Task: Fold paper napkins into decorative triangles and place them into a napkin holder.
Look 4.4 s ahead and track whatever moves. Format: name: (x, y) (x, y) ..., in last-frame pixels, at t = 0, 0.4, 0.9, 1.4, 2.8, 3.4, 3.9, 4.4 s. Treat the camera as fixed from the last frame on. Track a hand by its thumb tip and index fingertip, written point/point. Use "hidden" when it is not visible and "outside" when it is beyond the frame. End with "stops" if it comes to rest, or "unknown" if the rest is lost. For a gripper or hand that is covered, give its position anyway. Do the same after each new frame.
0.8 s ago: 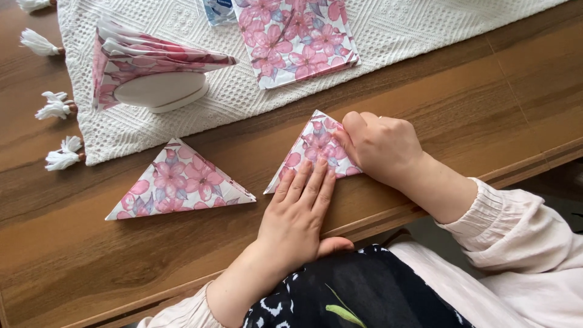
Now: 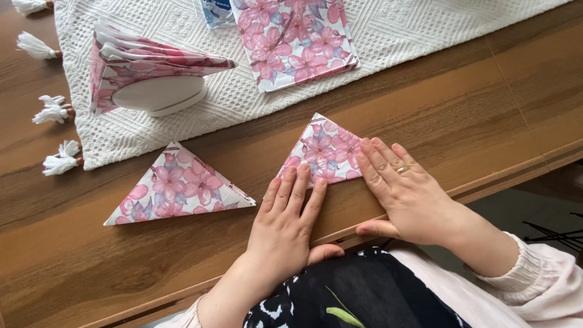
pink floral napkin folded into a triangle: (322, 155) (328, 154) (337, 156) (356, 162) (143, 205) (130, 200) stops
square pink floral napkin: (295, 41) (295, 41) (295, 41) (295, 41) (295, 41) (295, 41) (289, 34) (281, 28)
left hand: (346, 252)/(320, 177) (306, 182)/(305, 175) (322, 165)/(298, 147) (333, 181)/(323, 129) (119, 217)/(121, 216) (98, 215)/(94, 213) (244, 178)/(246, 165) (246, 88)/(247, 89)
right hand: (357, 230)/(360, 153) (372, 214)/(381, 148) (370, 214)/(380, 149) (384, 185)/(383, 135) (248, 198)/(238, 175) (261, 176)/(258, 144) (299, 79)/(297, 67) (303, 76)/(300, 67)

